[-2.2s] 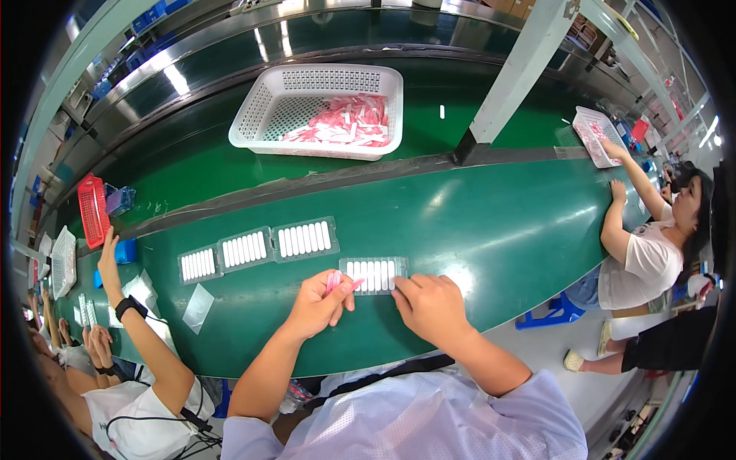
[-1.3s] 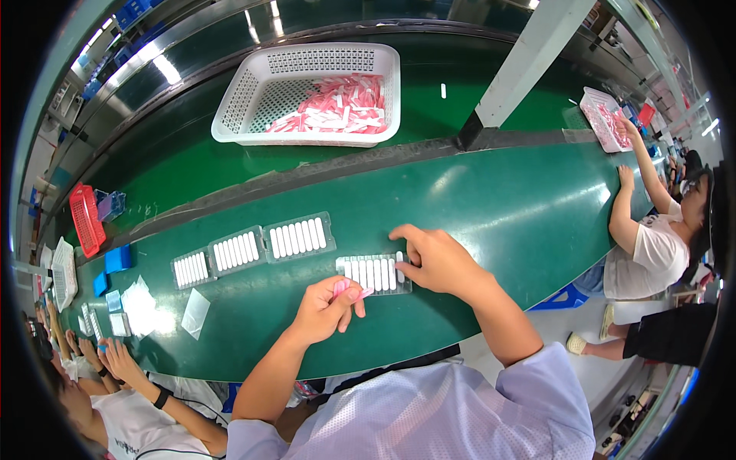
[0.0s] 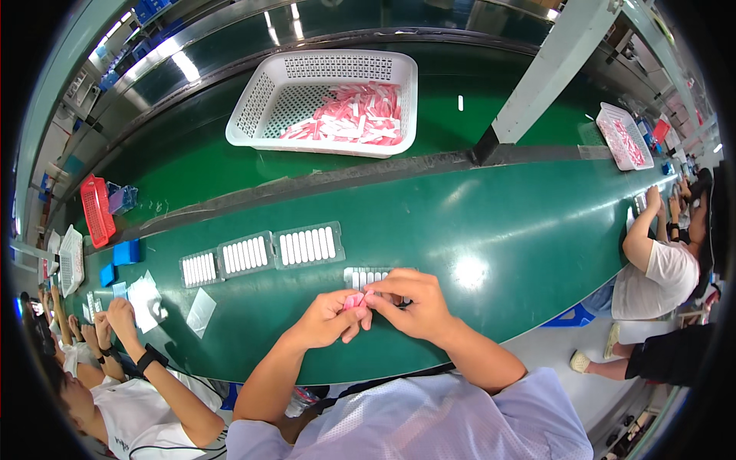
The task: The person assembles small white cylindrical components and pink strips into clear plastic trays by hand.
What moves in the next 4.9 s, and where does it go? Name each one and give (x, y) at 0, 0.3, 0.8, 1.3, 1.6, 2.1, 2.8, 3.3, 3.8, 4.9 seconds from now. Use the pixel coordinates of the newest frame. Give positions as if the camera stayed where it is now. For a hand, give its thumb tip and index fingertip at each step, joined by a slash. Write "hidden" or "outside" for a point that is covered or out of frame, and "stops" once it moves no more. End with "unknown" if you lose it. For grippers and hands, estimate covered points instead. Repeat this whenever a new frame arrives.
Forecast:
clear plastic tray filled with strips: (374, 279) (374, 279) (374, 279) (381, 287) (384, 284) (375, 318) (383, 340) (383, 329) (396, 283) (378, 226)
bunch of pink and white strips: (355, 300) (354, 301) (347, 302) (290, 306) (251, 319) (315, 320) (306, 311) (306, 314) (302, 319) (320, 311)
left hand: (364, 309)/(371, 314) (364, 311)/(370, 317) (361, 308)/(367, 315) (315, 304)/(318, 300) (273, 309)/(270, 300) (352, 345)/(338, 294) (352, 331)/(341, 301) (346, 316)/(339, 304) (329, 311)/(318, 301) (347, 320)/(336, 306)
right hand: (371, 301)/(369, 290) (366, 302)/(364, 290) (359, 326)/(350, 291) (399, 308)/(397, 258) (402, 307)/(406, 254) (396, 341)/(391, 289) (395, 362)/(354, 341) (403, 348)/(357, 327) (421, 289)/(384, 263) (412, 246)/(406, 206)

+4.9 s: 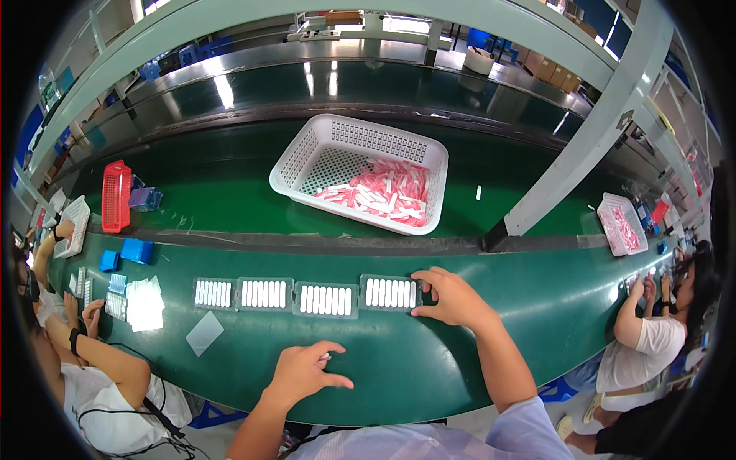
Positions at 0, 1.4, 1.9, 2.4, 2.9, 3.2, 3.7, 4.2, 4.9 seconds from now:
bunch of pink and white strips: (324, 359) (315, 379) hidden hidden hidden hidden hidden (352, 379) (352, 379)
left hand: (349, 370)/(341, 356) (303, 382)/(337, 382) (310, 337)/(331, 354) (386, 409)/(414, 381) (399, 437)/(424, 416) outside/(435, 456) (374, 380)/(382, 360) (379, 401)/(379, 358) (368, 405)/(354, 348)
right hand: (418, 315)/(418, 280) outside/(335, 393) (369, 442)/(338, 363) (433, 367)/(412, 320) (431, 371)/(385, 340) (396, 380)/(358, 370) (414, 364)/(425, 351) (400, 374)/(408, 361) (405, 371)/(407, 357)

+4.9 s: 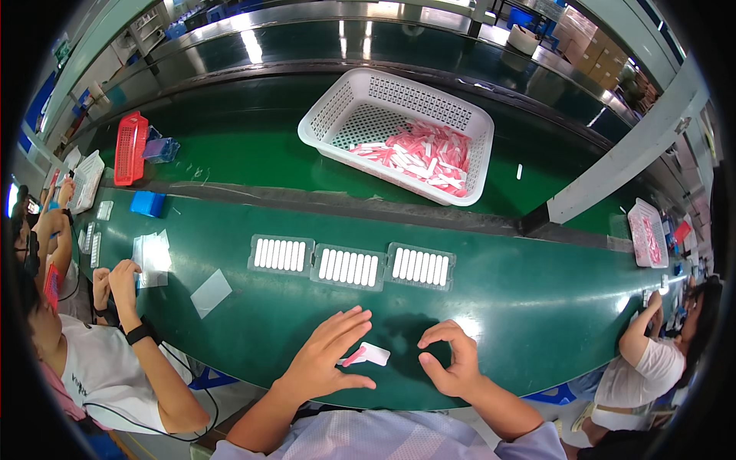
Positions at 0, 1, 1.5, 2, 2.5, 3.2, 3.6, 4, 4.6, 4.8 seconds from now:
left hand: (379, 389)/(373, 324) (390, 448)/(378, 291) (374, 403)/(356, 333) outside/(407, 419) outside/(413, 449) (366, 390)/(356, 369) (350, 365)/(348, 357) (349, 357)/(348, 355) (356, 353)/(358, 348) (359, 352)/(361, 346)
right hand: (424, 355)/(429, 341) outside/(384, 341) (376, 422)/(391, 327) (364, 421)/(346, 395) (358, 435)/(345, 411) (379, 397)/(378, 379) (380, 364)/(385, 347) (379, 365)/(380, 353) (385, 352)/(385, 344) (385, 349)/(383, 341)

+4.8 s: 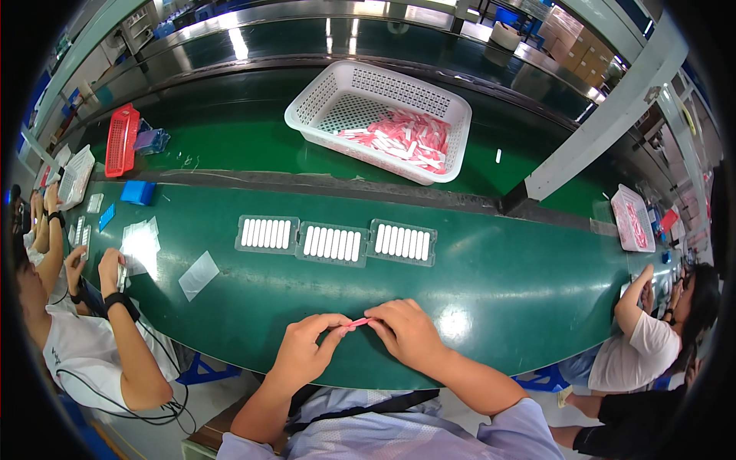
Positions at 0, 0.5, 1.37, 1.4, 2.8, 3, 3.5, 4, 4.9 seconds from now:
clear slotted plastic tray: hidden (209, 300) (209, 300) (209, 300) (209, 300) (209, 300) (209, 300) (218, 312) (403, 318)
bunch of pink and white strips: (358, 323) (364, 325) (374, 327) (372, 325) (374, 338) (368, 345) (379, 340) (438, 271) (335, 242)
left hand: (346, 330)/(348, 323) (351, 328)/(354, 322) (363, 337)/(357, 329) (361, 336)/(355, 328) (367, 346)/(378, 331) (367, 350)/(378, 340) (362, 353)/(369, 334) (220, 342)/(236, 309) (414, 346)/(422, 307)
right hand: (372, 327)/(369, 317) (375, 327)/(373, 319) (385, 329)/(382, 320) (389, 324)/(386, 316) (379, 342)/(377, 326) (374, 349)/(366, 324) (370, 354)/(373, 322) (429, 288)/(429, 259) (332, 264)/(330, 233)

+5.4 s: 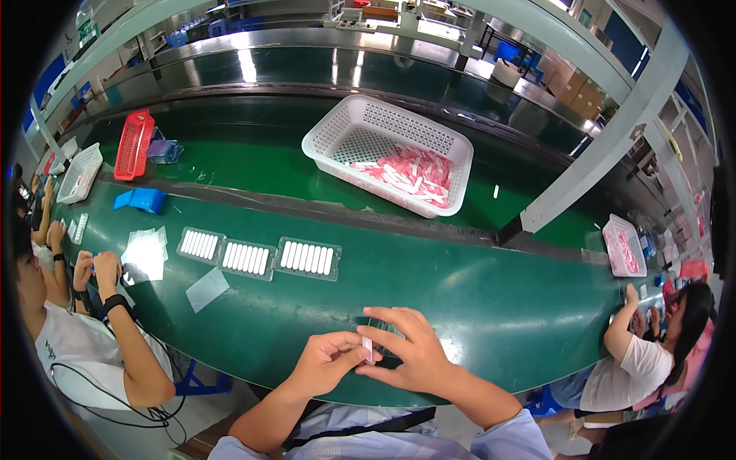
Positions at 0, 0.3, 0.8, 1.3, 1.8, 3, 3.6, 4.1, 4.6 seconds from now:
bunch of pink and white strips: (368, 350) (378, 373) (366, 360) (372, 367) (359, 364) (364, 365) stops
left hand: (364, 354)/(375, 347) (375, 373)/(393, 376) (365, 359)/(386, 359) (366, 364)/(383, 355) (355, 361)/(371, 353) (360, 364)/(374, 358) (360, 363)/(375, 355) (367, 367)/(381, 360) (367, 365)/(381, 358)
right hand: (365, 371)/(362, 333) (387, 360)/(381, 354) (394, 362)/(393, 334) (382, 367)/(374, 347) (389, 340)/(390, 342) (400, 320)/(397, 320) (389, 331)/(386, 307) (395, 338)/(395, 334) (400, 356)/(401, 338)

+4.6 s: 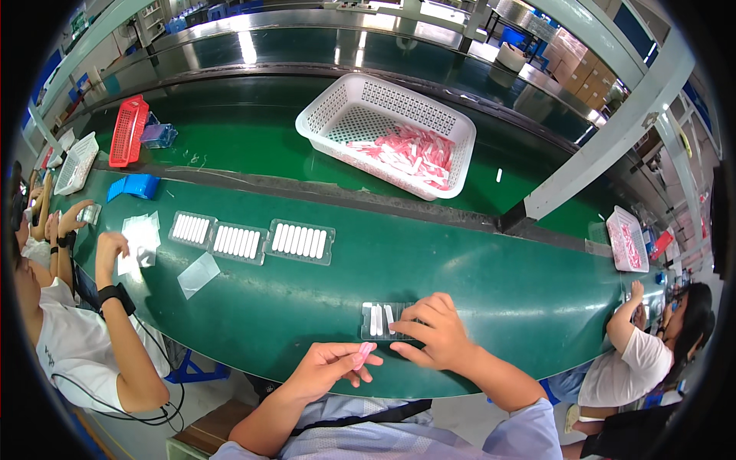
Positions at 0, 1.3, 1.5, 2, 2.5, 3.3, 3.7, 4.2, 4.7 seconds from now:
bunch of pink and white strips: (362, 355) (360, 353) (363, 353) (378, 363) (378, 358) (380, 360) (363, 358) (390, 368) hidden
left hand: (361, 355)/(375, 347) (358, 353)/(371, 346) (360, 354)/(375, 345) (377, 366)/(390, 360) (373, 360)/(387, 354) (375, 363)/(387, 357) (361, 361)/(372, 355) (382, 371)/(394, 358) (352, 332)/(356, 328)
right hand: (394, 346)/(397, 328) (399, 346)/(403, 319) (399, 358)/(402, 332) (422, 322)/(423, 317) (394, 364)/(392, 346) (394, 365)/(391, 347) (429, 329)/(428, 321) (399, 367)/(397, 357) (453, 295)/(450, 295)

